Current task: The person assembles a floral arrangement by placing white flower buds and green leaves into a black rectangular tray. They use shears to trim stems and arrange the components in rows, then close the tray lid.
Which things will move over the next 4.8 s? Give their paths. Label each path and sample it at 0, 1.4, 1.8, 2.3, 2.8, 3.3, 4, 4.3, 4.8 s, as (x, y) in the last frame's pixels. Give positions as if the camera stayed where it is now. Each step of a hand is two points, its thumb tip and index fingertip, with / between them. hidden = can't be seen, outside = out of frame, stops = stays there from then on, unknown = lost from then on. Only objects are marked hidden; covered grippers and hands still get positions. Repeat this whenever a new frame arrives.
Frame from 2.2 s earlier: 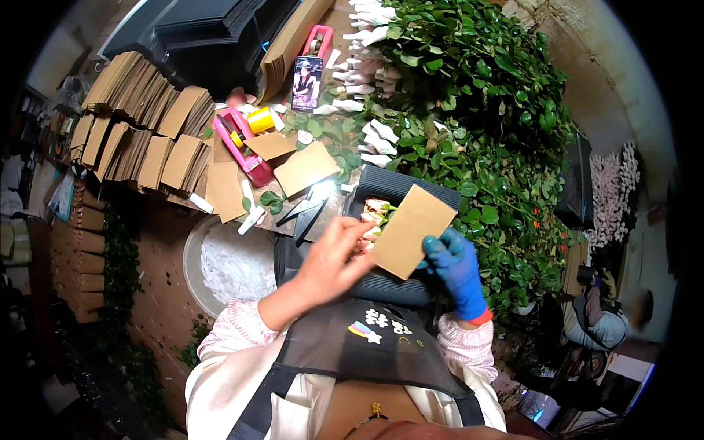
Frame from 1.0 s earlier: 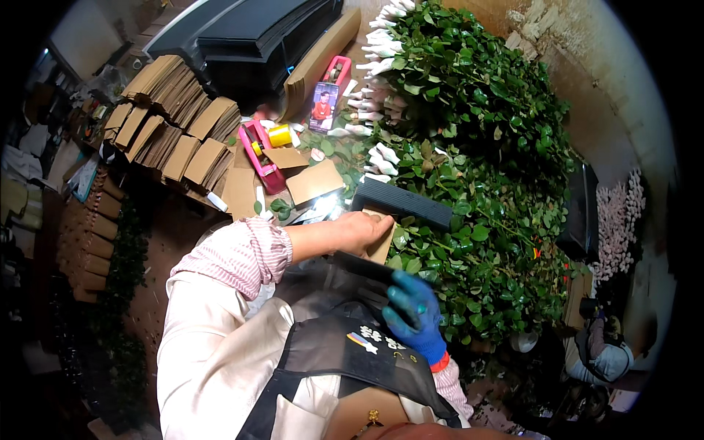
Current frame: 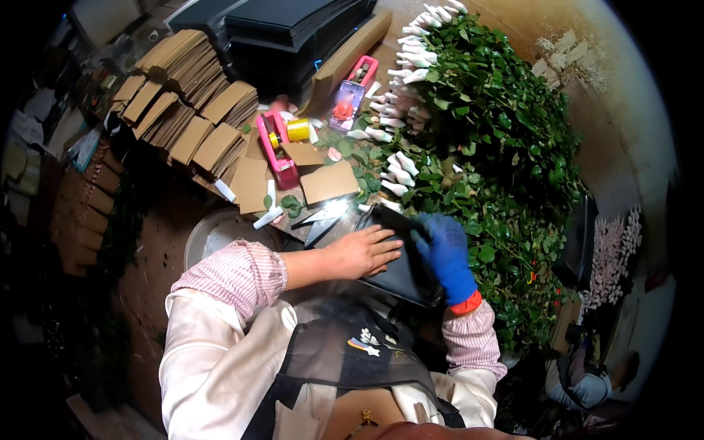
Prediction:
black stapler: (320, 230) (346, 246) (343, 250) (323, 268) (336, 234) (331, 229) (325, 221) (302, 237) (299, 255)
left hand: (384, 268)/(399, 252) (326, 267)/(336, 243) (327, 271)/(331, 249) (312, 263)/(316, 253) (329, 261)/(330, 251) (327, 206)/(327, 201) (310, 228)/(312, 206) (306, 242)/(306, 241) (285, 238)/(308, 245)
right hand: (414, 235)/(415, 219) (405, 282)/(397, 256) (405, 278)/(397, 254) (412, 278)/(401, 254) (413, 278)/(402, 253) (410, 280)/(400, 253) (402, 275)/(397, 252) (397, 269)/(393, 249) (394, 264)/(392, 246)

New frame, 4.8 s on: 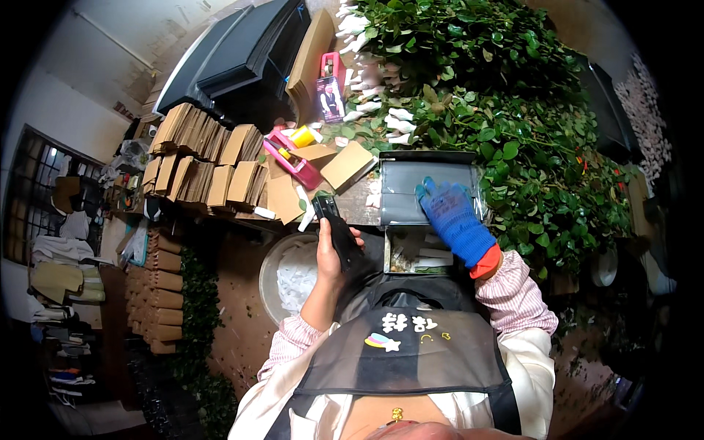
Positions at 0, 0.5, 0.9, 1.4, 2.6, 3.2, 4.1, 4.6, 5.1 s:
black corrugated wrapping sheet: (427, 191) (429, 183) (429, 183) (433, 189) (429, 169) (426, 194) (426, 194) (430, 194) (421, 182)
black stapler: (336, 228) (354, 223) (445, 222) (505, 201) (409, 193) (388, 198) (364, 203) stops
left hand: (320, 220)/(346, 221) (343, 222)/(361, 195) (453, 243)/(453, 189) (444, 228)/(451, 167) (419, 204)/(404, 167) (358, 188)/(348, 173) (339, 183)/(340, 191) (400, 221)/(379, 217) (297, 168)/(308, 178)
right hand: (433, 205)/(424, 190) (406, 252)/(410, 178) (438, 245)/(460, 176) (491, 217)/(493, 205) (439, 215)/(436, 182) (469, 204)/(464, 184) (461, 198)/(452, 178) (454, 206)/(444, 185) (366, 206)/(354, 187)

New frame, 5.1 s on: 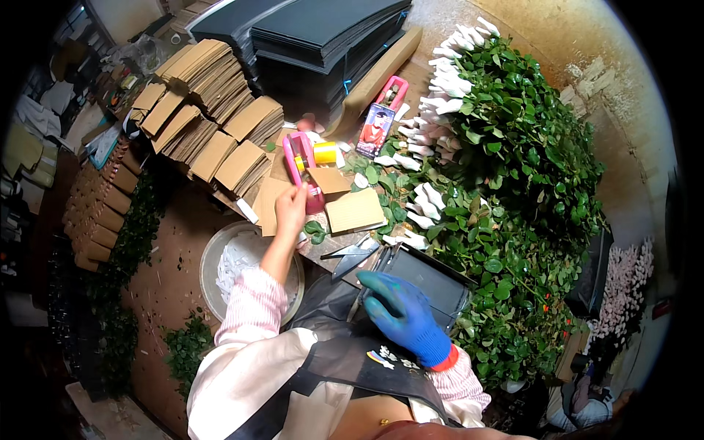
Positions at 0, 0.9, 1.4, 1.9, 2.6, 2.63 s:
strip of clear tape: hidden (316, 230) (444, 306) (440, 304) hidden hidden
left hand: (306, 187)/(311, 201) (305, 195)/(308, 201) (451, 276)/(457, 272) (472, 281)/(486, 273) (344, 251)/(348, 245) (343, 252)/(347, 247)
right hand: (370, 301)/(367, 275) (325, 263)/(328, 258) (460, 344)/(438, 340) (417, 332)/(414, 328) (369, 329)/(371, 309) (358, 321)/(360, 300)

